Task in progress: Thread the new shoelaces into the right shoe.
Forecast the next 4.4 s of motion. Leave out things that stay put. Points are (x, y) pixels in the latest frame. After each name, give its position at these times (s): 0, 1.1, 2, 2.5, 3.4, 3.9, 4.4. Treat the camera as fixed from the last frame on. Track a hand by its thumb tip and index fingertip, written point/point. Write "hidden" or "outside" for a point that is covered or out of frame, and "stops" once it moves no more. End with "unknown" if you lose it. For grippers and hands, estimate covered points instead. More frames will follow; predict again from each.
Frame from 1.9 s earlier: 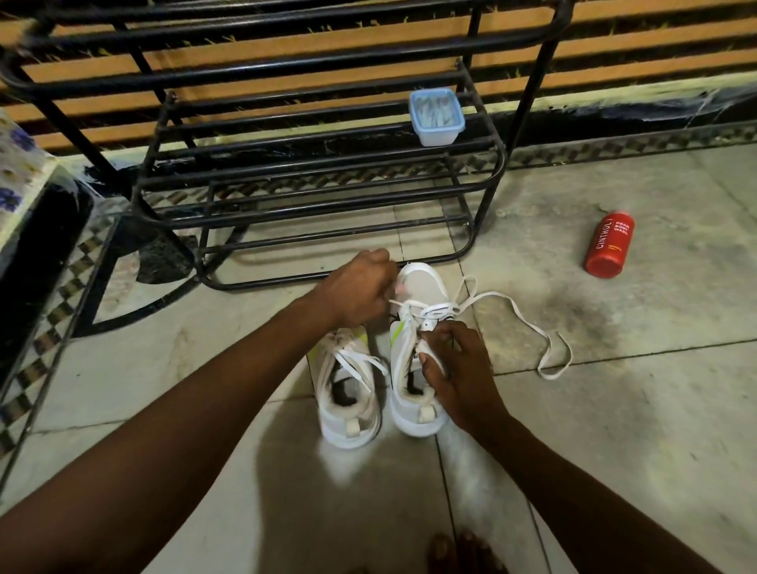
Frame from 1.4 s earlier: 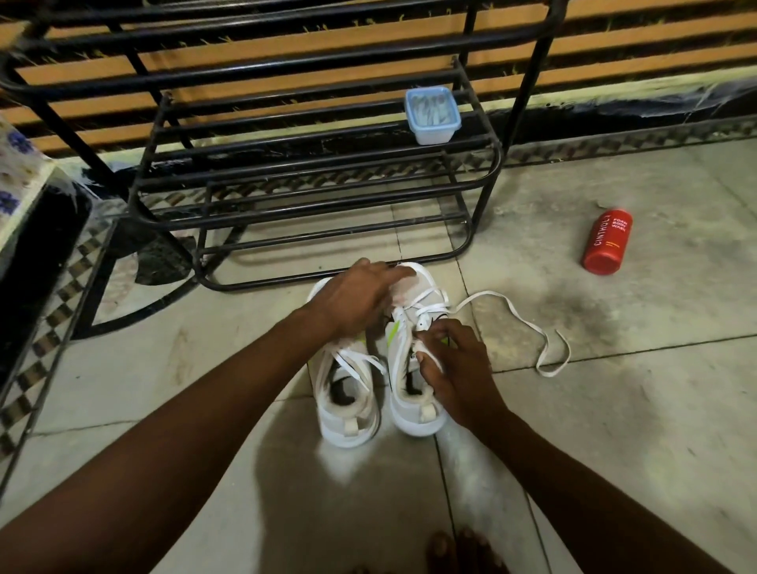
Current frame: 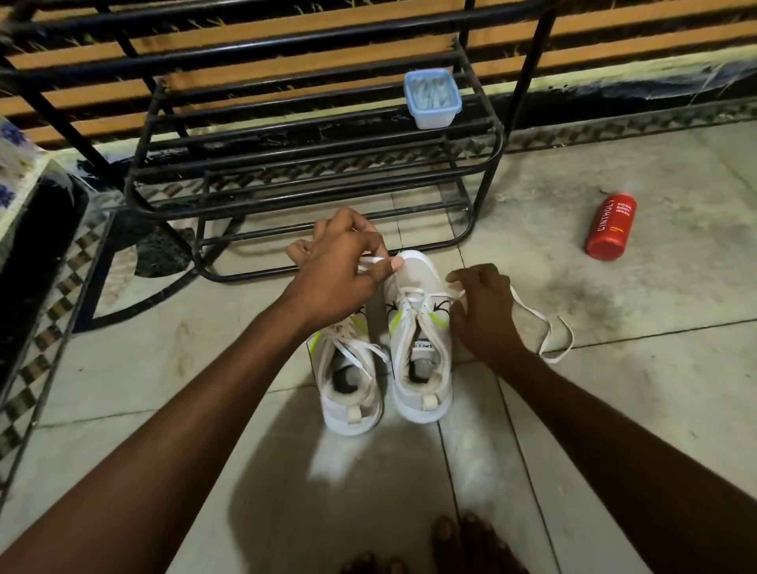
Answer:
white shoelace: (418, 297) (426, 308) (434, 306) (432, 296) (426, 307) (423, 291) (419, 297)
left hand: (401, 261)/(386, 268) (379, 45)/(384, 68) outside outside outside (388, 283)/(403, 279) (407, 314)/(409, 287)
right hand: (458, 309)/(451, 287) (507, 88)/(491, 95) outside outside outside/(468, 13) (463, 261)/(442, 230) (442, 298)/(433, 295)

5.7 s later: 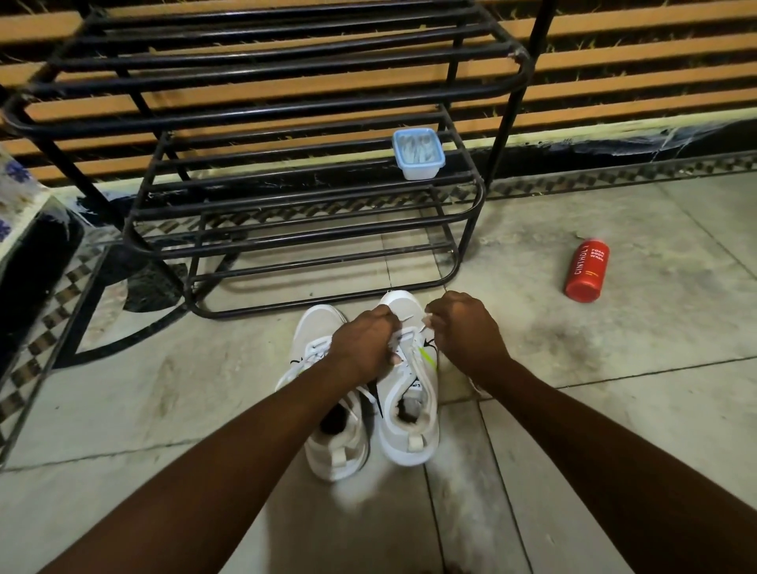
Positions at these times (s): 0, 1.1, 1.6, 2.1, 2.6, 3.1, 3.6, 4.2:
white shoelace: (412, 333) (429, 349) (431, 368) (431, 375) stops
left hand: (397, 353)/(399, 326) outside outside outside outside outside outside outside
right hand: (435, 318)/(430, 321) outside outside outside outside outside outside outside

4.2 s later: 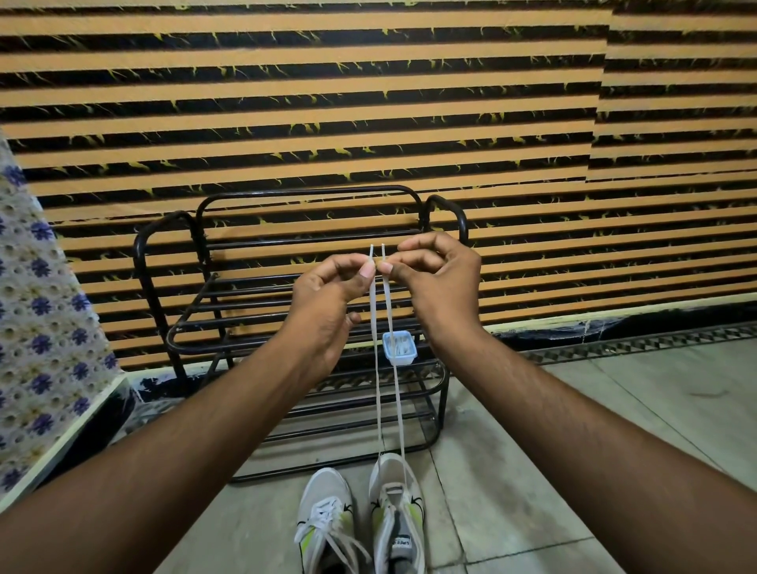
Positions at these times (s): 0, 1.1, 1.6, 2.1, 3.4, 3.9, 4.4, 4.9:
white shoelace: (393, 478) (392, 484) (392, 485) (391, 489) (388, 494) stops
left hand: (374, 273)/(374, 260) (366, 359)/(368, 358) (371, 484)/(375, 478) (392, 519)/(374, 521) (377, 521)/(390, 513) (380, 520)/(388, 514) (374, 523)/(390, 508) (378, 521)/(386, 515)
right hand: (388, 264)/(402, 248) (416, 352)/(413, 348) (411, 456)/(409, 453) (399, 491)/(396, 488) (400, 484)/(400, 482) (396, 490)/(389, 486) (393, 502)/(393, 493) (396, 495)/(389, 493)

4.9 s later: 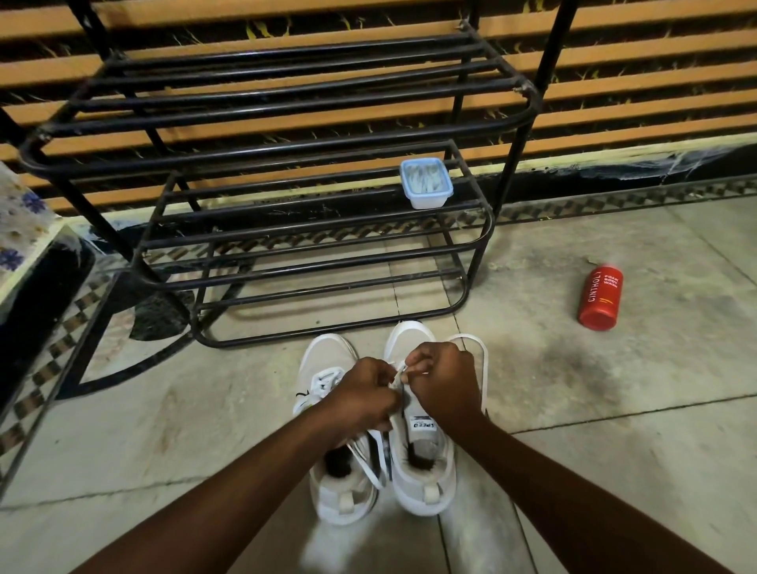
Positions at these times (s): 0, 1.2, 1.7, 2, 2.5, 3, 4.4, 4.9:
left hand: (393, 401)/(403, 394) (343, 319)/(356, 310) (381, 366)/(380, 362) (376, 318)/(381, 332) (370, 309)/(374, 337) (376, 385)/(379, 365) (261, 346)/(266, 351) (306, 357)/(311, 363)
right hand: (415, 371)/(407, 369) (422, 408)/(422, 407) (420, 417)/(422, 413) (417, 415)/(420, 407) (416, 422)/(418, 411) (414, 419)/(418, 409) (459, 324)/(447, 326) (438, 326)/(439, 307)

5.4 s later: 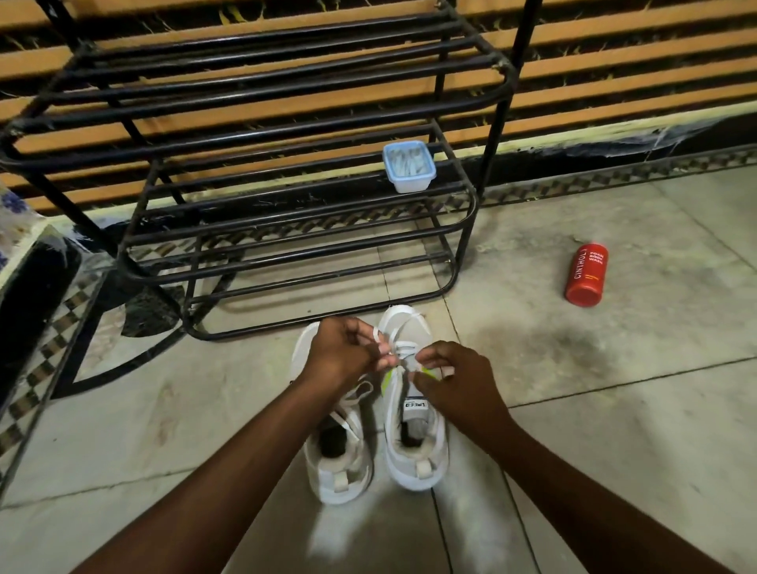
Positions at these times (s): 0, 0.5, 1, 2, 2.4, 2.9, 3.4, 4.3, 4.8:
white shoelace: (402, 350) (411, 351) (410, 348) (414, 348) (413, 341) (411, 343) (420, 322) (419, 320) (412, 345)
left hand: (384, 351)/(381, 347) (405, 356)/(405, 357) (410, 349)/(407, 356) (412, 350)/(409, 360) (415, 353)/(419, 353) (415, 361)/(418, 360) (420, 358)/(420, 349) (413, 352)/(420, 341) (401, 360)/(414, 360)
right hand: (413, 380)/(419, 363) (433, 378)/(434, 355) (435, 381)/(436, 357) (439, 382)/(439, 356) (436, 383)/(435, 352) (435, 386)/(437, 354) (437, 387)/(438, 352) (444, 368)/(429, 360) (443, 362)/(426, 360)

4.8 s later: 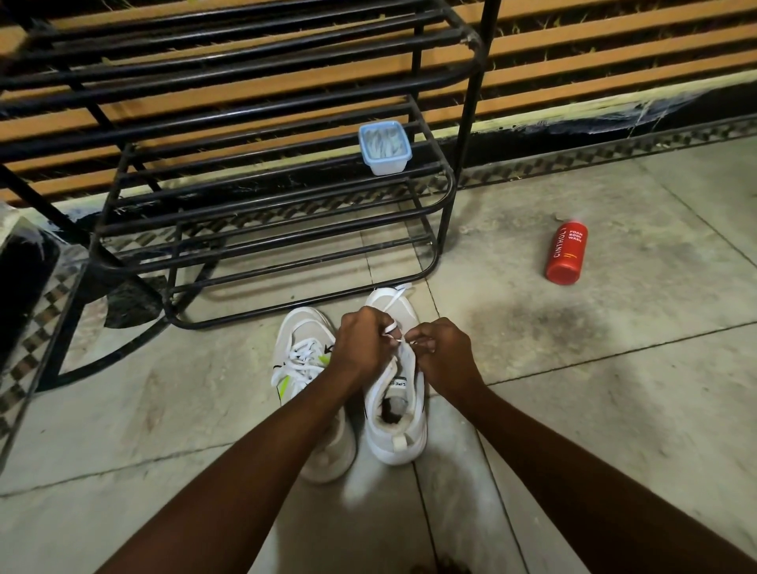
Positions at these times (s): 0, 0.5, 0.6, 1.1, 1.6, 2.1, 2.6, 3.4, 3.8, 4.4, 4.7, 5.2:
white shoelace: (393, 328) (396, 327) (393, 324) (395, 327) (408, 335) (413, 335) (415, 332) (410, 341) (406, 337) (419, 332) (409, 306) (390, 321)
left hand: (382, 342)/(395, 342) (388, 340)/(395, 337) (383, 344)/(394, 339) (387, 347)/(398, 335) (390, 349)/(379, 316) (390, 346)/(385, 313) (387, 351)/(375, 301) (391, 349)/(384, 318) (392, 348)/(380, 316) (388, 333)/(381, 310) (411, 296)/(410, 293) (368, 287)/(371, 285)
right hand: (423, 343)/(407, 342) (424, 342)/(410, 341) (425, 341)/(409, 342) (421, 339)/(410, 337) (461, 315)/(459, 311) (453, 318)/(443, 324) (494, 296)/(495, 290) (437, 336)/(441, 343) (439, 319)/(438, 325) (436, 298)/(429, 297) (448, 283)/(444, 283) (492, 357)/(485, 355)

